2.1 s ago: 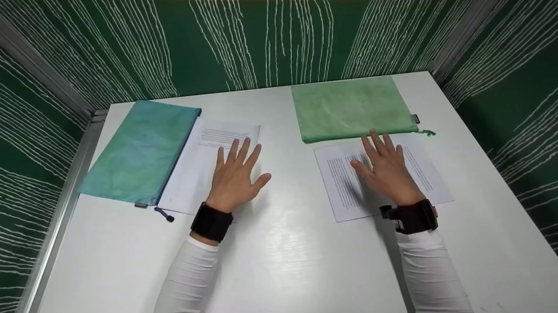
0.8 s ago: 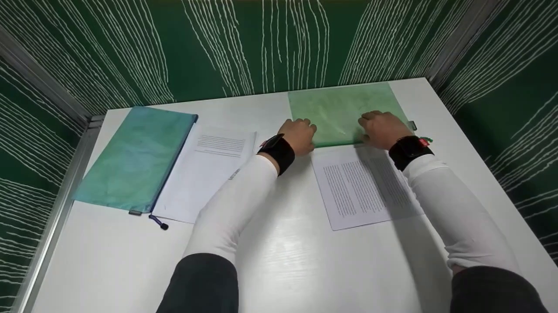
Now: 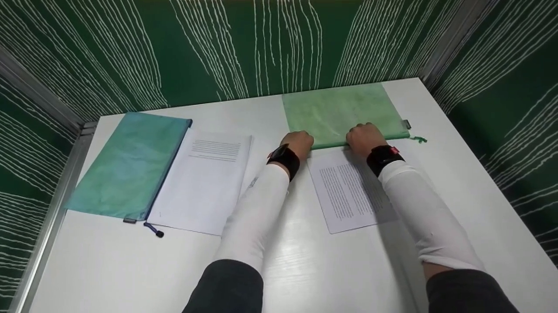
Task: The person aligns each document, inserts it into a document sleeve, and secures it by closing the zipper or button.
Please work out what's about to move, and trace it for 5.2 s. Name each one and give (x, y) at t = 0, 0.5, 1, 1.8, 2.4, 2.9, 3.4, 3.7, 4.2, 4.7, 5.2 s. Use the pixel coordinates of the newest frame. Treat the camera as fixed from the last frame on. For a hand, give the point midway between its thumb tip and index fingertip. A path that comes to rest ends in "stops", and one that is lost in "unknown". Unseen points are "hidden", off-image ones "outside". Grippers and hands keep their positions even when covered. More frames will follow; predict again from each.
light green mesh zipper pouch: (341, 115) (338, 112) (327, 115) (277, 167) (266, 205) (265, 225) (267, 226) (270, 226) (276, 220) (283, 207) (297, 185)
left hand: (316, 147) (309, 144) (306, 126) (289, 199) (297, 231) (304, 156) (318, 143) (315, 144) (309, 136) (300, 124) (287, 136)
right hand: (366, 141) (364, 133) (360, 131) (333, 167) (316, 200) (308, 210) (306, 211) (310, 207) (317, 199) (324, 182) (326, 153)

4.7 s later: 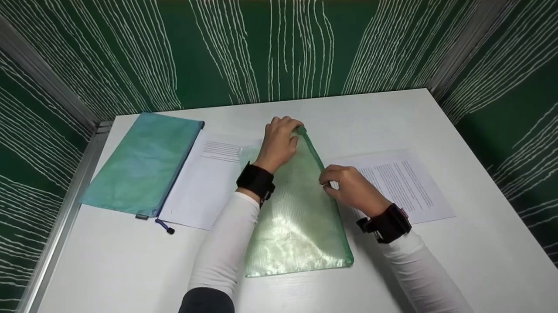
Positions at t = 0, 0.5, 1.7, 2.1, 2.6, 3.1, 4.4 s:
light green mesh zipper pouch: (293, 209) (308, 187) (296, 206) stops
left hand: (311, 129) (299, 139) (298, 181) (302, 187) (299, 181) (296, 179) (287, 175)
right hand: (333, 185) (336, 158) (304, 178) (310, 180) (315, 182) (321, 182) (328, 175)

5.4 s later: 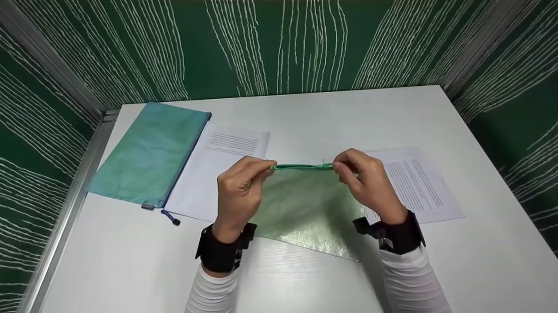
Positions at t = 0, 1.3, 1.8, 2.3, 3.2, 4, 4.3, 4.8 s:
light green mesh zipper pouch: (303, 204) (301, 200) (299, 199) (299, 197) (296, 195) (293, 193) stops
left hand: (287, 165) (274, 161) (269, 161) (267, 160) (259, 158) (252, 156) stops
right hand: (345, 165) (352, 162) (356, 161) (358, 160) (361, 158) (369, 155) (371, 154) (373, 152)

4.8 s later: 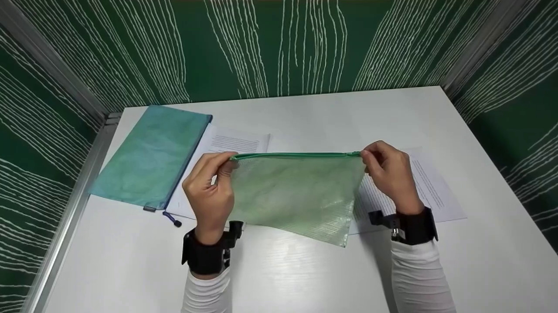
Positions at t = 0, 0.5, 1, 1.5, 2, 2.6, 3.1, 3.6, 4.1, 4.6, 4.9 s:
light green mesh zipper pouch: (291, 192) (291, 191) (290, 190) (288, 191) (287, 190) (287, 191) (287, 191) (285, 190) (284, 192) (283, 201) (283, 202)
left hand: (247, 155) (241, 154) (239, 154) (237, 154) (234, 153) (233, 154) (233, 154) (228, 154) (236, 153) (255, 155) (261, 157)
right hand: (374, 153) (382, 150) (385, 149) (387, 150) (390, 149) (393, 149) (395, 149) (401, 147) (400, 152) (362, 159) (328, 176)

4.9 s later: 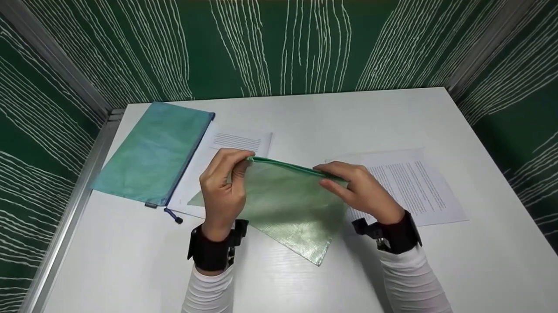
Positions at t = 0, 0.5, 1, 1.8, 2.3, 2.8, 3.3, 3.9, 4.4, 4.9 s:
light green mesh zipper pouch: (283, 201) (286, 200) (294, 169) (310, 141) (321, 143) (318, 157) (313, 162) (309, 168) stops
left hand: (263, 155) (265, 153) (264, 150) (345, 181) (348, 181) (345, 185) (343, 193) stops
right hand: (329, 175) (330, 173) (346, 152) (360, 143) (361, 148) (360, 152) (362, 161) (361, 172) stops

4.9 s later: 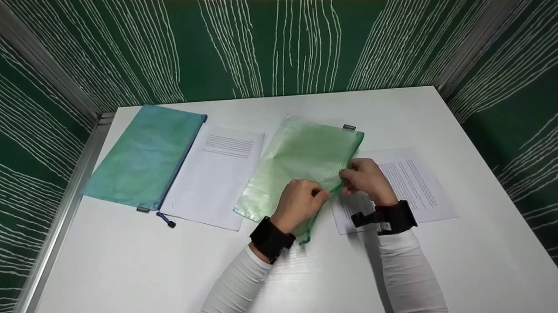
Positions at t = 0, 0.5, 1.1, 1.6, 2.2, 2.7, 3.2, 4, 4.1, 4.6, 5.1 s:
white document with full page of text: (398, 183) (398, 183) (398, 183) (398, 183) (391, 186) (386, 177) (383, 171) (385, 146) (384, 145) (362, 142) (344, 143)
left hand: (335, 196) (341, 197) (356, 216) (378, 227) (391, 222) (391, 211) (403, 217) (359, 193) (348, 184) (318, 159) (305, 159)
right hand: (352, 172) (358, 169) (373, 166) (392, 184) (403, 204) (404, 197) (416, 178) (436, 151) (439, 150) (418, 150) (390, 148)

